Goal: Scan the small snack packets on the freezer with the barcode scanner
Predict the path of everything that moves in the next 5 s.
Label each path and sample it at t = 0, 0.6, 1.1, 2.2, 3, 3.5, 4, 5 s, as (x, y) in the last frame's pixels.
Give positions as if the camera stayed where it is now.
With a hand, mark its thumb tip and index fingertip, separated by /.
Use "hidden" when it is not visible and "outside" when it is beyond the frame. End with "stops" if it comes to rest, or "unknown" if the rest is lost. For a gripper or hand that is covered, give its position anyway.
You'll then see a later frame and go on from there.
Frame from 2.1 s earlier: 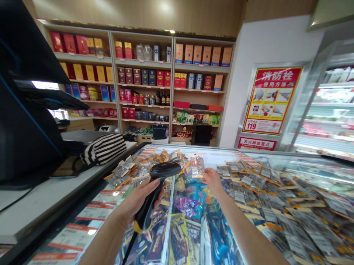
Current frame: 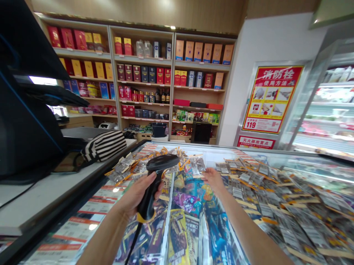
black and yellow barcode scanner: (154, 182) (153, 181) (143, 180) (143, 180) (159, 189) (151, 184) (145, 181) (157, 188)
small clear snack packet with orange edges: (197, 166) (201, 163) (246, 169) hidden hidden hidden hidden hidden
small clear snack packet with orange edges: hidden hidden hidden (195, 173) (204, 166) (215, 161) (257, 165) hidden
left hand: (157, 174)/(164, 176) (157, 173)/(164, 176) (149, 170)/(155, 173) (147, 170)/(151, 176) (163, 177)/(171, 183) (156, 173)/(163, 177) (150, 171)/(154, 176) (161, 179)/(166, 186)
right hand: (203, 173)/(205, 172) (205, 170)/(207, 169) (251, 162)/(257, 160) (205, 175)/(202, 172) (210, 172)/(213, 172) (221, 166)/(225, 166) (250, 162)/(252, 156) (215, 163)/(212, 166)

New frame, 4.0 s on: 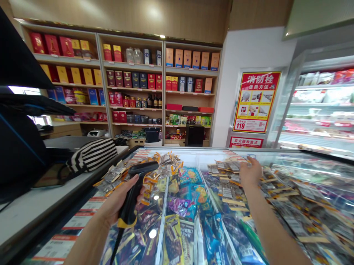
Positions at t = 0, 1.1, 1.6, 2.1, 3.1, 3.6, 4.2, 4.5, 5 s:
black and yellow barcode scanner: (135, 188) (147, 195) (148, 196) (133, 192) (124, 186) (125, 182) (124, 201) (83, 230) outside
left hand: (140, 178)/(144, 183) (151, 186)/(156, 192) (152, 187)/(157, 193) (138, 180)/(143, 188) (127, 173)/(133, 177) (126, 172)/(134, 180) (129, 185)/(136, 190) (91, 209)/(105, 212) outside
right hand: (237, 162)/(238, 156) (206, 166)/(204, 168) (206, 166)/(204, 168) unknown

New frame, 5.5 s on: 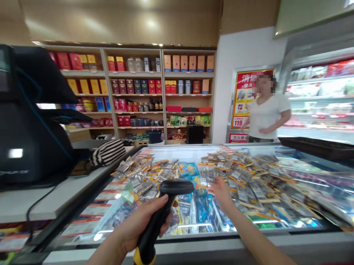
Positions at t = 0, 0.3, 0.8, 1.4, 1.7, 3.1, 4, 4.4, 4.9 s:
black and yellow barcode scanner: (160, 213) (171, 206) (204, 187) (194, 185) (164, 183) (125, 219) (148, 195) (149, 192) (119, 204)
small clear snack packet with orange edges: (207, 177) (213, 179) (246, 183) (245, 186) (247, 167) hidden hidden hidden hidden
small clear snack packet with orange edges: hidden hidden hidden hidden hidden (196, 181) (206, 179) (210, 177) (243, 167)
left hand: (164, 196)/(175, 205) (179, 190)/(187, 200) (211, 175)/(217, 187) (204, 174)/(208, 185) (172, 173)/(180, 180) (134, 203)/(141, 213) (155, 184)/(161, 194) (157, 179)/(161, 189) (128, 191)/(133, 200)
right hand: (209, 183)/(210, 180) (216, 185)/(217, 183) (250, 194)/(251, 189) (248, 193)/(249, 189) (252, 176)/(251, 173) (200, 187)/(201, 184) unknown

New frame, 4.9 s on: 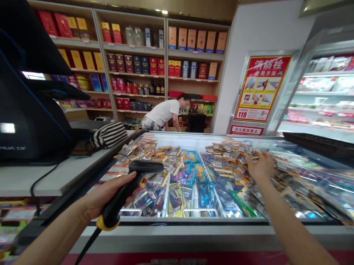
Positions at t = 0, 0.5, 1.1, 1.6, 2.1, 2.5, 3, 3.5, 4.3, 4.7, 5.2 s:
black and yellow barcode scanner: (127, 188) (104, 197) (141, 181) (148, 183) (146, 183) (136, 187) (120, 195) (170, 180) (172, 178) (136, 181) (101, 194)
small clear snack packet with orange edges: hidden (170, 165) (190, 162) (197, 162) (247, 156) hidden hidden hidden hidden hidden hidden
small clear snack packet with orange edges: hidden hidden hidden hidden hidden (173, 166) (182, 166) (220, 168) (221, 166) (247, 155) hidden
left hand: (137, 176)/(142, 185) (116, 183)/(124, 190) (148, 168)/(153, 177) (156, 170)/(159, 178) (155, 171)/(158, 178) unknown
right hand: (247, 157)/(251, 152) (173, 166)/(177, 164) (194, 164)/(194, 165) (200, 166)/(201, 166) (253, 155)/(253, 152) (177, 171)/(180, 170) (184, 169)/(186, 170) (220, 172)/(220, 169) (223, 170)/(222, 168) (247, 153)/(248, 152) (183, 164)/(185, 163)

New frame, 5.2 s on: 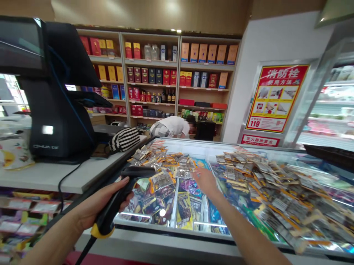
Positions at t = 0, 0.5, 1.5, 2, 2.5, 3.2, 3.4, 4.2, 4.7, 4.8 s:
black and yellow barcode scanner: (120, 195) (115, 199) (176, 188) (172, 191) (168, 189) (147, 189) (144, 190) (171, 188) (173, 183) (172, 185)
small clear snack packet with orange edges: (161, 180) (167, 178) (229, 177) (267, 177) (298, 177) hidden hidden hidden hidden hidden
small clear snack packet with orange edges: hidden hidden hidden hidden hidden (184, 172) (183, 171) (222, 173) stops
left hand: (130, 181)/(138, 188) (127, 184)/(134, 191) (184, 178)/(186, 187) (183, 180)/(185, 187) (178, 180)/(179, 186) (157, 178)/(159, 186) (154, 177)/(156, 186) (181, 175)/(183, 185) stops
right hand: (195, 172)/(196, 172) (176, 175)/(176, 178) (230, 167)/(227, 168) unknown

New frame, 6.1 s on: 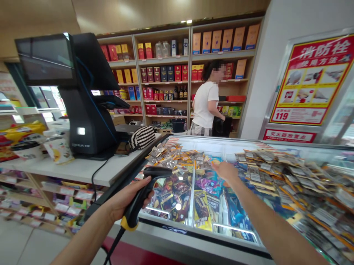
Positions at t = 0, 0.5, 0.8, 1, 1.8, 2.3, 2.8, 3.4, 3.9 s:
black and yellow barcode scanner: (143, 192) (143, 192) (159, 189) (159, 188) (164, 179) (167, 170) (164, 174) (174, 175) (182, 177)
small clear snack packet with orange edges: (200, 160) (206, 162) (206, 170) (204, 171) hidden hidden hidden hidden hidden
small clear snack packet with orange edges: hidden hidden hidden hidden hidden (202, 158) (207, 160) (215, 164) (222, 162)
left hand: (151, 179)/(157, 187) (150, 179)/(157, 186) (165, 173)/(172, 184) (168, 173)/(174, 183) (171, 166)/(175, 174) (172, 159)/(174, 167) (170, 163)/(172, 172) (178, 163)/(184, 173) (188, 164)/(194, 174)
right hand: (213, 164)/(220, 169) (215, 159)/(215, 160) (214, 161)/(213, 161) (211, 163)/(209, 163) unknown

